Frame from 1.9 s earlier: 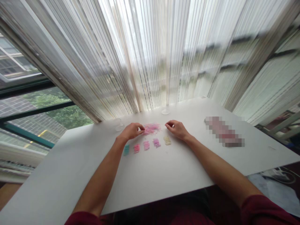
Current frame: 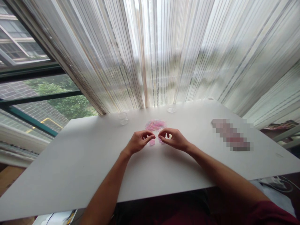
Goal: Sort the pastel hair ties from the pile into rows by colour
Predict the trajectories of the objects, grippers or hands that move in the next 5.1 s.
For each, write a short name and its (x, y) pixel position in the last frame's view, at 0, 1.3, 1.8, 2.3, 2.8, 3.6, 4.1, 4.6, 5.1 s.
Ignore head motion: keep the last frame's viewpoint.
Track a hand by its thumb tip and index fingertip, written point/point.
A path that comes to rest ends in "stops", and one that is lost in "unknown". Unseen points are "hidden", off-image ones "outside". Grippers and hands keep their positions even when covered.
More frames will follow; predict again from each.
pink hair tie: (156, 137) (151, 144) (152, 143) (151, 143) (151, 148) (138, 145) (140, 147) stops
left hand: (156, 137)/(155, 138) (150, 144)/(151, 144) (151, 144)/(152, 144) (150, 143)/(152, 144) (150, 148)/(150, 147) (137, 144)/(137, 145) (140, 147)/(140, 146) (136, 133)/(135, 135) (137, 136)/(136, 136)
right hand: (160, 138)/(159, 138) (165, 132)/(163, 133) (164, 133)/(163, 134) (164, 133)/(163, 135) (165, 132)/(164, 134) (165, 132)/(164, 134) (165, 133)/(164, 134) (168, 128)/(166, 130) (171, 124)/(169, 125)

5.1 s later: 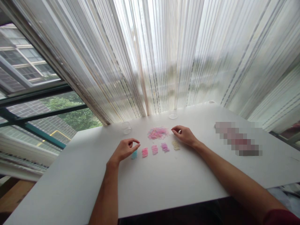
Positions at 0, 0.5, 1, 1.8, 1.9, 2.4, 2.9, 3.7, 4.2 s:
light pink hair tie: hidden hidden hidden hidden hidden (149, 137) (149, 137) (151, 135) (159, 144)
left hand: (140, 145)/(139, 145) (144, 156)/(143, 156) (143, 156)/(143, 156) (143, 136)/(143, 137) (146, 136)/(147, 136) (148, 138)/(148, 137) (148, 139)/(148, 137) (151, 136)/(150, 136) (157, 146)/(158, 146)
right hand: (173, 131)/(172, 132) (173, 131)/(171, 132) (173, 131)/(171, 132) (172, 132)/(171, 132) (172, 132)/(171, 133) (172, 133)/(171, 134) (173, 133)/(171, 134) (172, 132)/(170, 132) (162, 146)/(162, 147)

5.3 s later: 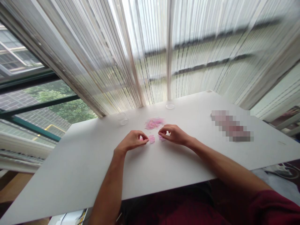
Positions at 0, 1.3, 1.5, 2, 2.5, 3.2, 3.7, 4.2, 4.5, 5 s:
purple hair tie: hidden hidden hidden hidden hidden hidden (146, 128) (146, 128) (150, 136) (153, 138)
left hand: (148, 141)/(147, 141) (151, 140)/(150, 140) (151, 142)/(150, 142) (154, 144)/(152, 140) (152, 139)/(151, 139) (145, 129)/(145, 129) (145, 129)/(145, 129) (146, 128)/(145, 129) (151, 135)/(149, 136) (153, 138)/(152, 136)
right hand: (160, 135)/(159, 136) (161, 134)/(160, 136) (161, 134)/(160, 136) (162, 133)/(161, 135) (165, 128)/(163, 130) (169, 122)/(168, 123) (169, 122)/(168, 123) (169, 121)/(168, 123) (159, 136)/(158, 136) (159, 137)/(158, 138)

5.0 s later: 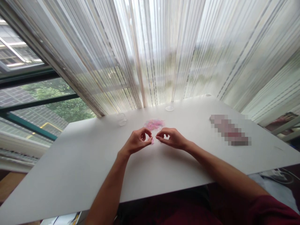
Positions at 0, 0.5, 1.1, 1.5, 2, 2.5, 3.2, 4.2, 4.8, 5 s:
purple hair tie: (152, 139) (154, 139) (157, 140) (162, 142) (163, 143) (163, 144) (162, 142) (162, 142) hidden hidden
left hand: (152, 139)/(151, 138) (153, 140)/(153, 140) (154, 141)/(154, 141) (158, 143)/(159, 142) (159, 145)/(160, 145) (159, 145)/(159, 145) (152, 135)/(154, 133) (155, 139)/(156, 137) (158, 141)/(158, 141) (159, 141)/(159, 141)
right hand: (158, 139)/(157, 140) (158, 140)/(157, 139) (162, 140)/(161, 141) (168, 142)/(166, 143) (169, 141)/(166, 143) (169, 143)/(169, 144) (163, 139)/(159, 134) (166, 142)/(161, 136) (164, 143)/(162, 140) (163, 143)/(162, 139)

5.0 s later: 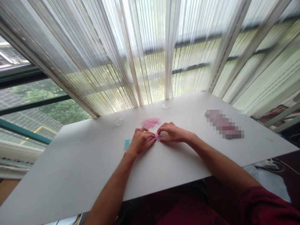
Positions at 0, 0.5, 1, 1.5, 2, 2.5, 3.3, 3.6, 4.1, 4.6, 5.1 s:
left hand: (156, 139)/(156, 139) (156, 139)/(156, 138) (155, 138)/(155, 138) (158, 141)/(157, 140) (141, 123)/(143, 120) (153, 120)/(155, 121) (152, 117)/(152, 117) (153, 116)/(153, 116) (159, 121)/(158, 120) (152, 118)/(152, 118) (143, 121)/(145, 121)
right hand: (160, 140)/(159, 137) (159, 140)/(158, 137) (159, 139)/(159, 136) (166, 126)/(164, 126) (167, 121)/(165, 121) (166, 121)/(165, 122) (166, 121)/(165, 121) (165, 120)/(163, 121) (158, 123)/(158, 124) (165, 121)/(165, 122) (164, 122)/(163, 123)

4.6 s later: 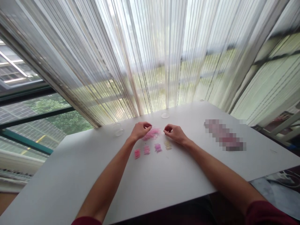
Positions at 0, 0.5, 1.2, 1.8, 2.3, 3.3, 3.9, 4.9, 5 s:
teal hair tie: hidden hidden hidden hidden (145, 137) (143, 145) (150, 149) (126, 158) (125, 159)
left hand: (152, 128)/(152, 128) (143, 131)/(145, 130) (141, 135)/(142, 135) (140, 140)/(142, 137) (144, 139)/(145, 137) (142, 144)/(143, 144) (148, 151)/(149, 149) (125, 156)/(125, 156) (124, 158)/(124, 158)
right hand: (164, 131)/(164, 132) (164, 132)/(163, 133) (163, 132)/(162, 133) (164, 131)/(163, 133) (164, 131)/(163, 133) (158, 136)/(157, 136) (152, 149)/(151, 150) (159, 139)/(158, 141) (158, 139)/(158, 142)

